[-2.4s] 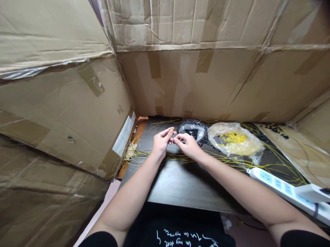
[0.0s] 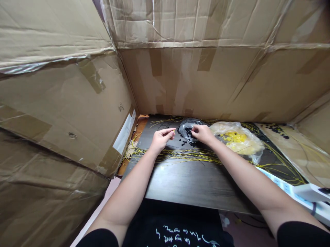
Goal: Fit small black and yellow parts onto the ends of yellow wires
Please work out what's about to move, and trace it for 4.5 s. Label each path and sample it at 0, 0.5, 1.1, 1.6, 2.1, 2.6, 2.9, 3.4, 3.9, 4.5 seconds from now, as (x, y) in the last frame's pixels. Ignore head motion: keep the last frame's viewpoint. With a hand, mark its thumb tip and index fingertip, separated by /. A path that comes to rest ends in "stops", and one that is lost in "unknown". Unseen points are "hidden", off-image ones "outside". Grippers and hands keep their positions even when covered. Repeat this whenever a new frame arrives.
yellow wire with small yellow end piece: (174, 130) (177, 134) (186, 141) (188, 142) stops
small black plastic part: (192, 130) (191, 129) (190, 138) stops
left hand: (176, 132)/(175, 129) (180, 136)/(179, 134) (189, 144)/(186, 141) stops
right hand: (193, 132)/(192, 133) (193, 131)/(190, 129) (193, 140)/(192, 139) (192, 142)/(190, 141) stops

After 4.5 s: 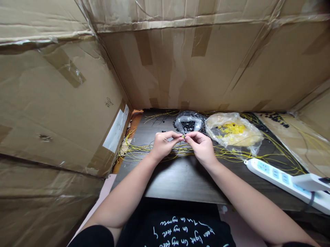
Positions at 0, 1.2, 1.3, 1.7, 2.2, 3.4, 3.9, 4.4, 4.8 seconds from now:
yellow wire with small yellow end piece: (183, 138) (185, 139) (185, 139) (184, 138) (184, 135) (178, 131) (177, 132) (176, 133) (174, 134)
left hand: (184, 139)/(182, 138) (184, 142)/(184, 141) (184, 142)/(184, 141) (184, 141)/(184, 139) (183, 138)/(183, 135) (165, 212)/(172, 202) (170, 218)/(176, 212) (170, 202)/(171, 198) (170, 207)/(172, 204)
right hand: (186, 137)/(185, 137) (185, 138)/(189, 147) (185, 138)/(189, 147) (185, 135)/(187, 145) (186, 136)/(181, 136) (181, 129)/(179, 131) (180, 130)/(177, 133) (178, 132)/(176, 135) (176, 133)/(175, 136)

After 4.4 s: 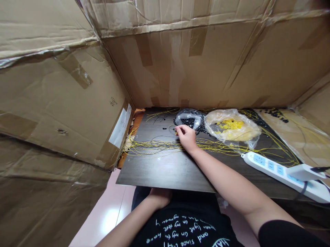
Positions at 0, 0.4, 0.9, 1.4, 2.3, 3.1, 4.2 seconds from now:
yellow wire with small yellow end piece: (175, 129) (173, 130) (173, 131) (173, 132) (167, 140) (160, 116) (153, 132)
left hand: (170, 193)/(172, 191) (171, 198)/(172, 196) (164, 211)/(170, 201) (142, 235)/(148, 218) (145, 232)/(151, 216) (163, 122)/(163, 118) (145, 114)/(148, 112)
right hand: (177, 128)/(175, 131) (175, 129)/(174, 132) (175, 129)/(174, 133) (175, 131)/(175, 133) (169, 138)/(169, 139) (161, 113)/(160, 109) (178, 134)/(175, 134)

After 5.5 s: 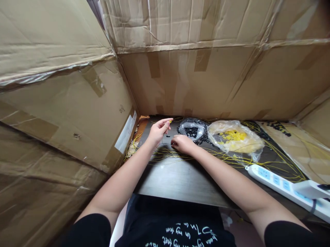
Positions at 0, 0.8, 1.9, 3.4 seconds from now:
yellow wire with small yellow end piece: (169, 123) (169, 134) (180, 143) (180, 143)
small black plastic part: (172, 145) (184, 134) (182, 142) (182, 143)
left hand: (171, 122)/(172, 119) (171, 134)/(171, 132) (181, 145)/(180, 143) (181, 145)/(180, 143)
right hand: (173, 146)/(172, 145) (185, 134)/(182, 133) (186, 144)/(183, 143) (184, 144)/(185, 146)

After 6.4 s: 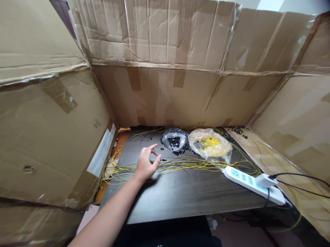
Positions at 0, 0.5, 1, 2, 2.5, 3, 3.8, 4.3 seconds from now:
left hand: (160, 156)/(158, 145) (158, 154)/(156, 145) (159, 155)/(161, 147) (175, 180)/(170, 182) (147, 193)/(138, 176) (144, 195)/(131, 178) (111, 168)/(121, 165) (115, 169)/(125, 170)

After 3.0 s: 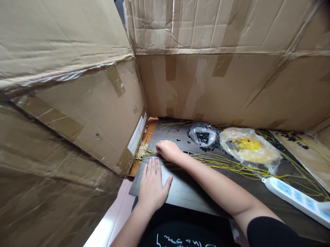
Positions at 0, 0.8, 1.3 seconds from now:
left hand: (170, 177)/(159, 160) (147, 147)/(153, 146) (151, 148)/(158, 151)
right hand: (157, 152)/(158, 152) (170, 160)/(170, 162) (183, 157)/(183, 158)

